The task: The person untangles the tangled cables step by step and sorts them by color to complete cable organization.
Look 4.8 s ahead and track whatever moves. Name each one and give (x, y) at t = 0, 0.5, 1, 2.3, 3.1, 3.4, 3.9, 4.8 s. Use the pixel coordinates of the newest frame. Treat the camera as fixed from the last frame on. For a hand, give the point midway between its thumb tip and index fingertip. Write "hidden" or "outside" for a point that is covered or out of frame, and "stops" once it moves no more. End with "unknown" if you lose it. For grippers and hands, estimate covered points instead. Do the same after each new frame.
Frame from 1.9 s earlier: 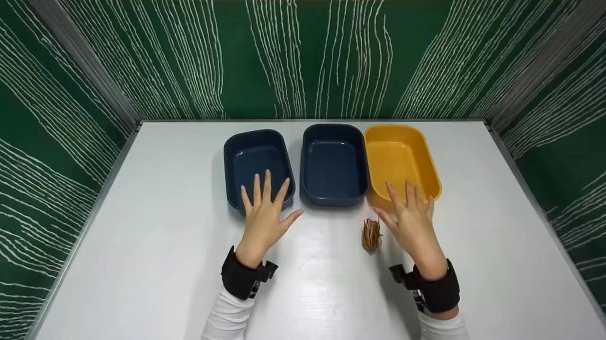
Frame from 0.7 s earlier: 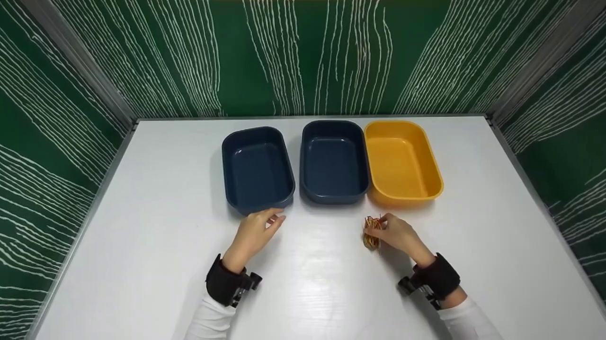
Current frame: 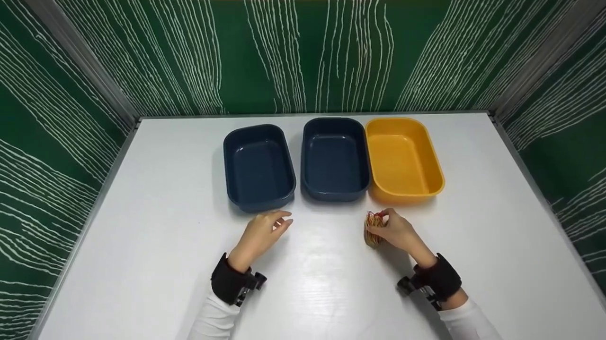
bundle of yellow and red cables: (373, 230) (369, 213) (350, 203) (328, 196) (330, 198) stops
left hand: (303, 215) (318, 212) (346, 209) (346, 194) (346, 199) (348, 201) (352, 203) (351, 206)
right hand: (386, 220) (378, 206) (362, 198) (354, 191) (358, 197) (355, 198) (355, 198) (359, 195)

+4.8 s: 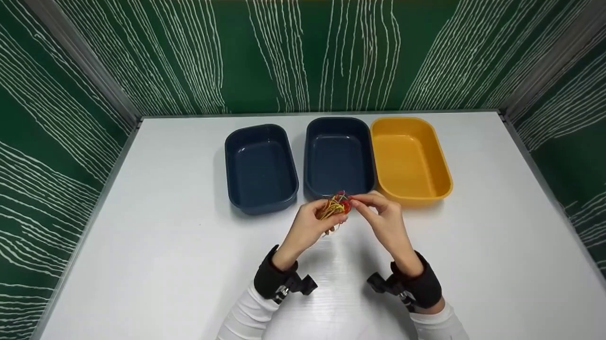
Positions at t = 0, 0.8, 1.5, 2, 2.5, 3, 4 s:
bundle of yellow and red cables: (334, 207) (326, 200) (309, 194) (299, 189) (295, 188) (293, 187) (280, 186)
red cable: hidden (355, 189) (368, 172) (367, 177) (370, 178) (376, 178) (407, 177)
left hand: (356, 211) (344, 204) (326, 196) (315, 191) (311, 190) (308, 188) (292, 184)
right hand: (364, 199) (381, 190) (423, 177) (436, 174) (444, 174) (453, 172) (479, 172)

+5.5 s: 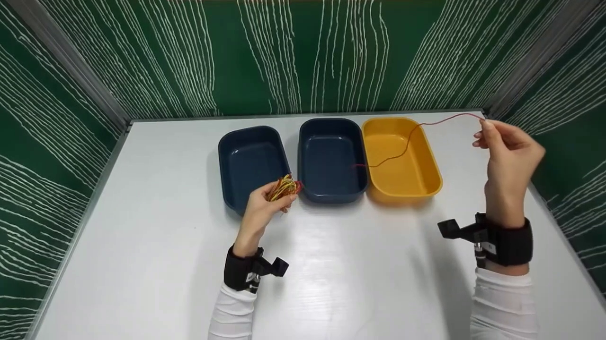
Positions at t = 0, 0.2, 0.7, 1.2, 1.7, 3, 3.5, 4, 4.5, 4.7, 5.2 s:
red cable: (413, 131) (416, 129) (415, 122) (415, 120) (416, 117) (391, 141) (383, 150) (375, 156) (373, 161) (379, 164) (378, 162)
right hand: (496, 121) (493, 116) (482, 106) (480, 96) (467, 90) (415, 162) (409, 180) (412, 186) (416, 186) (416, 185) (415, 176)

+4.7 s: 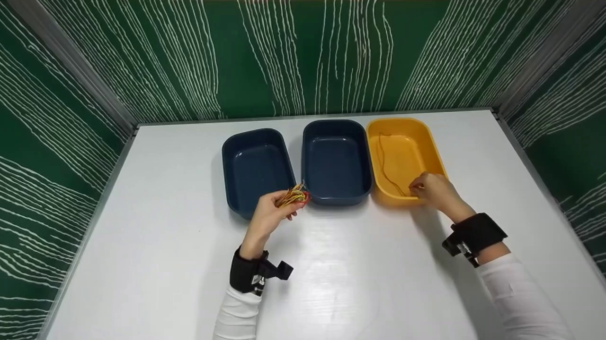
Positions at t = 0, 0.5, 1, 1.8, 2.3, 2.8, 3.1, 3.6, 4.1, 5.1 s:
bundle of yellow and red cables: (294, 196) (295, 197) (297, 197) (303, 200) (306, 201) (307, 202) (309, 203) (308, 203) (307, 202) (299, 196)
red cable: hidden hidden hidden hidden hidden hidden hidden (328, 200) (335, 196) (347, 189)
left hand: (313, 198) (315, 199) (318, 201) (324, 205) (327, 206) (329, 207) (330, 207) (329, 208) (327, 208) (316, 201)
right hand: (422, 188) (421, 178) (402, 177) (360, 191) (343, 199) (335, 205) (336, 206) (349, 199) (362, 191) (396, 181)

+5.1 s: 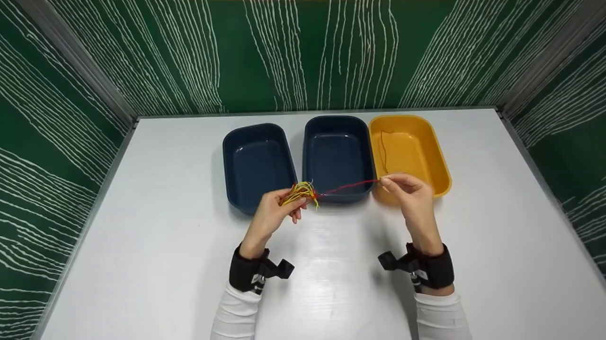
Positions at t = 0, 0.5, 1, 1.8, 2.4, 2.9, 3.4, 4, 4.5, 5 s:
bundle of yellow and red cables: (300, 193) (299, 192) (297, 191) (299, 190) (301, 190) (300, 191) (305, 196) (306, 196) (280, 194) (279, 196)
red cable: (348, 186) (352, 184) (354, 183) (355, 179) (354, 178) (356, 185) (364, 186) (370, 186) (374, 184) (380, 185)
left hand: (318, 198) (316, 196) (313, 197) (315, 194) (319, 196) (316, 196) (320, 200) (320, 202) (299, 199) (298, 201)
right hand: (398, 179) (403, 174) (408, 172) (411, 172) (412, 178) (420, 176) (427, 175) (438, 172) (469, 172) (477, 171)

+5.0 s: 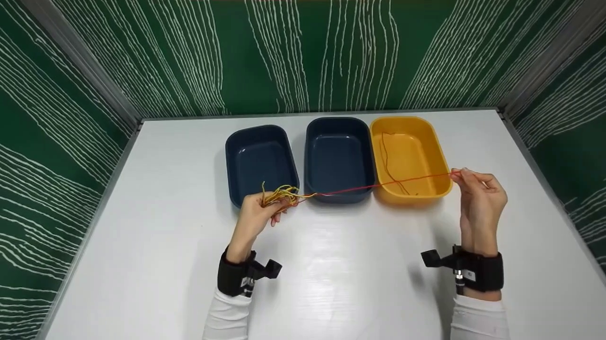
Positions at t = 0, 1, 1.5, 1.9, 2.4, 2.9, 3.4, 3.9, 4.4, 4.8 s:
red cable: (382, 184) (418, 185) (433, 166) (438, 139) (441, 111) (438, 105) (416, 131) (406, 175) (410, 189) (414, 189)
left hand: (299, 200) (288, 195) (290, 198) (294, 199) (295, 199) stops
right hand: (478, 169) (520, 165) (541, 149) (552, 124) (555, 88) (525, 79) (480, 120) (458, 153) (444, 161) (437, 164)

